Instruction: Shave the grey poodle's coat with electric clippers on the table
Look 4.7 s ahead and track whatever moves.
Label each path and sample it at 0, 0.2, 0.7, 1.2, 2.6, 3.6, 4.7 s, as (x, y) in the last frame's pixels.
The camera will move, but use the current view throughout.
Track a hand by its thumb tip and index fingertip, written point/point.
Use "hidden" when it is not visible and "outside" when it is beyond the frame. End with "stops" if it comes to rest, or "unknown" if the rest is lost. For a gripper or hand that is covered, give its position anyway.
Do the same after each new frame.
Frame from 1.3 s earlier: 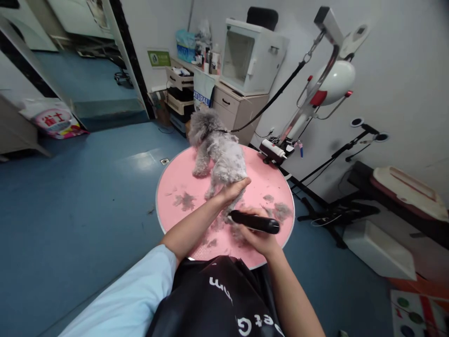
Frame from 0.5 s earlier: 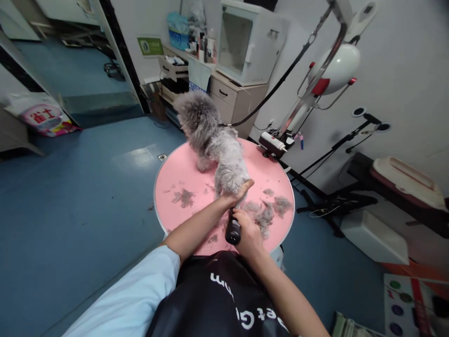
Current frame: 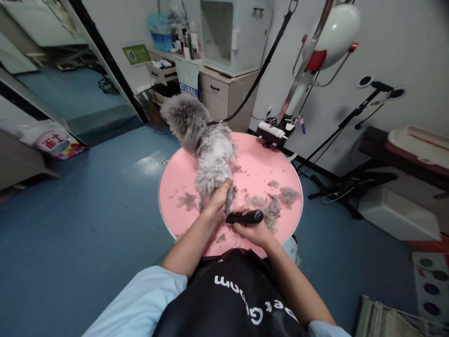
black and white electric clippers: (245, 217) (258, 211) (233, 195) (232, 195) (228, 183) (226, 185) (233, 202)
left hand: (232, 175)/(230, 183) (226, 178)/(225, 186) (191, 174)/(209, 186) (190, 177)/(203, 183) (180, 174)/(199, 174) (168, 178)/(192, 170) (176, 185)/(199, 187)
right hand: (237, 223)/(239, 212) (240, 218)/(246, 209) (229, 202)/(230, 192) (228, 197)/(230, 189) (228, 183)/(227, 177) (221, 187)/(222, 187) (225, 208)/(228, 206)

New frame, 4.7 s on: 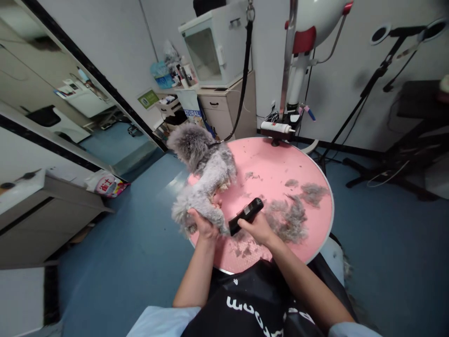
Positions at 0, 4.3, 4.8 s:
black and white electric clippers: (246, 215) (244, 232) (270, 190)
grey poodle: (206, 176) (245, 183) (241, 188)
left hand: (187, 211)/(209, 207) (261, 160)/(260, 150) (261, 161)/(261, 152)
right hand: (239, 224)/(242, 221) (249, 242)/(245, 231) (253, 198)/(252, 184)

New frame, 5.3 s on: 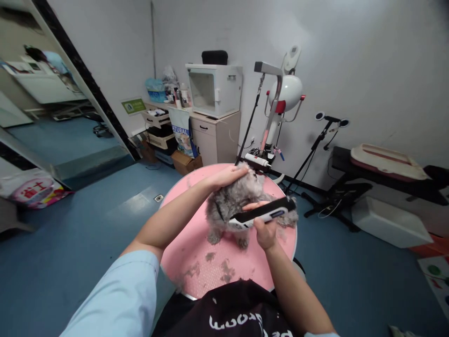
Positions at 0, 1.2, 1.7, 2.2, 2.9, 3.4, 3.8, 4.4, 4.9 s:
black and white electric clippers: (262, 213) (286, 203) (270, 195) (284, 205) (296, 203) (270, 204) (254, 209) (278, 210) (260, 213)
grey poodle: (234, 199) (239, 202) (242, 213) (246, 215) (245, 214) (241, 216) (237, 218) (241, 217) (236, 210)
left hand: (251, 173)/(247, 179) (253, 184)/(255, 177) (265, 187)/(265, 182) (272, 187)/(270, 181) (271, 187)/(263, 185) (269, 188)/(262, 187) (269, 189)/(262, 189) (269, 190)/(262, 189) (257, 184)/(253, 182)
right hand: (250, 216)/(249, 209) (269, 200)/(278, 194) (253, 201)/(256, 200) (261, 206)/(264, 201) (269, 202)/(273, 198) (254, 207)/(258, 202) (242, 211)/(247, 208) (245, 214)/(250, 204) (246, 217)/(252, 206)

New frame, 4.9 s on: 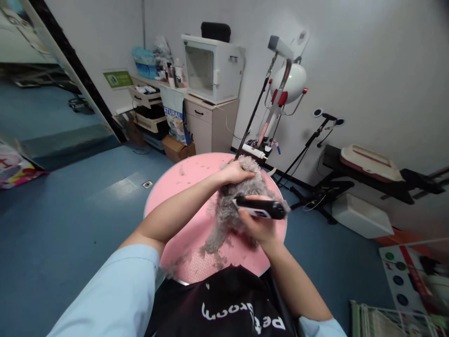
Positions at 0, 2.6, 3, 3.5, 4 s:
black and white electric clippers: (260, 208) (283, 289) (258, 237) (338, 241) (312, 212)
grey poodle: (234, 203) (276, 226) (260, 214) (262, 214) (259, 213)
left hand: (257, 178)/(253, 176) (260, 235)/(265, 227) (274, 202)/(276, 187) (274, 198)/(278, 177) (275, 194)/(272, 181)
right hand: (246, 211)/(253, 201) (289, 264)/(269, 246) (254, 252)/(255, 236) (305, 234)/(318, 221) (283, 221)/(289, 207)

